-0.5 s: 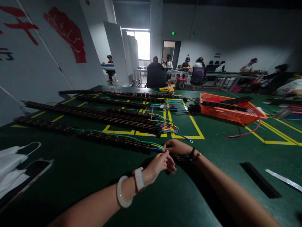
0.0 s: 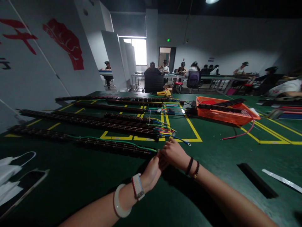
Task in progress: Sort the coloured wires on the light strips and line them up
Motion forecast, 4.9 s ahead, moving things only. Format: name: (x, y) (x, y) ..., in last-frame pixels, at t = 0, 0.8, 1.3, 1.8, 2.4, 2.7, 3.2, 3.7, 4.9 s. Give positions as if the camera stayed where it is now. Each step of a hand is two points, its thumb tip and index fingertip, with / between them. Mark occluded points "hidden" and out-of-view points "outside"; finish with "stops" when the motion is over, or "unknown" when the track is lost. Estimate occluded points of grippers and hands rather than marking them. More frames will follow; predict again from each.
right hand: (162, 154)/(165, 156) (172, 162)/(173, 158) (178, 162)/(170, 156) (183, 172)/(189, 170) (178, 176)/(182, 184) (182, 154)/(186, 161) (177, 148)/(181, 153) (178, 150)/(184, 156) (178, 154)/(184, 159)

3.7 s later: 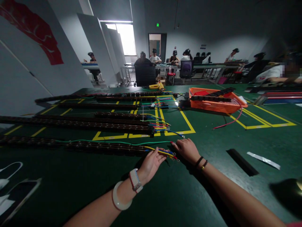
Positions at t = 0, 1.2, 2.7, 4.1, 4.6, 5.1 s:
left hand: (159, 147)/(161, 149) (161, 149)/(163, 150) (159, 150)/(163, 153) (164, 156)/(169, 164) (166, 158)/(169, 166) (166, 158)/(169, 167)
right hand: (173, 144)/(179, 148) (173, 147)/(179, 151) (172, 150)/(177, 153) (169, 161)/(175, 163) (168, 165)/(176, 165) (172, 142)/(173, 140)

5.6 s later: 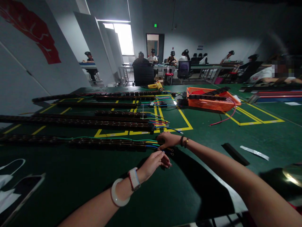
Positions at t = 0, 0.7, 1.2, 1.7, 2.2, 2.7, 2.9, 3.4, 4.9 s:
left hand: (165, 151)/(168, 160) (160, 146)/(167, 150) (157, 143)/(163, 145) unknown
right hand: (159, 151)/(158, 143) (159, 146)/(164, 147) (159, 144)/(163, 146) (160, 146)/(162, 141) (164, 153)/(166, 151) (165, 153)/(167, 145) (172, 158)/(179, 152) (172, 163)/(175, 167) (173, 159)/(178, 154)

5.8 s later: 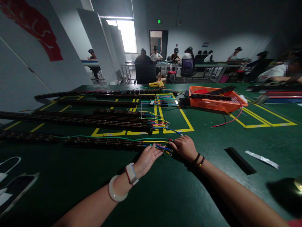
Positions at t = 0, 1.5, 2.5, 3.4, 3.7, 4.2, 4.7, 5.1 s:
long black light strip with coloured wires: (85, 143) (85, 142) (85, 142) (82, 143) (84, 142) (81, 143) (76, 146) (77, 144)
left hand: (156, 143)/(161, 144) (156, 148)/(159, 152) (161, 151)/(163, 162) (161, 153)/(162, 163) (159, 150)/(163, 159) (157, 147)/(162, 153) (154, 144)/(159, 148) (154, 143)/(156, 145)
right hand: (170, 144)/(177, 148) (168, 152)/(174, 154) (167, 156)/(171, 157) (157, 150)/(157, 139) (156, 150)/(161, 148) (157, 148)/(161, 148) (156, 147)/(162, 147) (157, 148)/(157, 148)

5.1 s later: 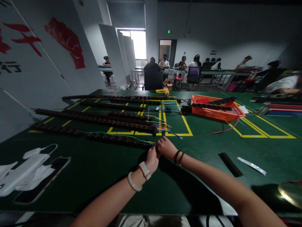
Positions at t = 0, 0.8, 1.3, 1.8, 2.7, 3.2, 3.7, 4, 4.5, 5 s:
long black light strip with coloured wires: (101, 137) (105, 133) (106, 132) (106, 131) (107, 131) (107, 131) stops
left hand: (157, 143)/(158, 145) (156, 137)/(158, 137) (157, 137)/(161, 136) (156, 136)/(161, 139) (155, 136)/(161, 140) (156, 137)/(161, 141) (156, 138)/(160, 142) (155, 139)/(161, 143) (157, 141)/(161, 143) (157, 141)/(161, 143)
right hand: (159, 147)/(159, 148) (162, 143)/(160, 137) (164, 145)/(161, 139) (168, 148)/(173, 147) (171, 141)/(176, 147) (170, 143)/(175, 150) (168, 153)/(171, 159) (168, 147)/(172, 154) (169, 147)/(174, 152) (168, 155)/(170, 160)

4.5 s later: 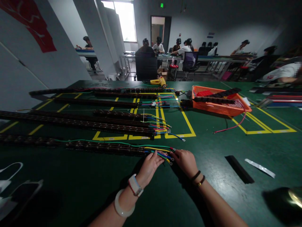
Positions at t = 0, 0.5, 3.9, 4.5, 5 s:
long black light strip with coloured wires: (86, 146) (86, 146) (81, 147) (80, 143) (89, 132)
left hand: (158, 150)/(161, 150) (157, 150)/(162, 150) (112, 161)/(118, 149) (98, 140)/(83, 144) (107, 133)/(93, 135)
right hand: (171, 152)/(176, 158) (171, 165)/(174, 169) (158, 158)/(159, 153) (142, 152)/(146, 144) (146, 141)/(149, 137)

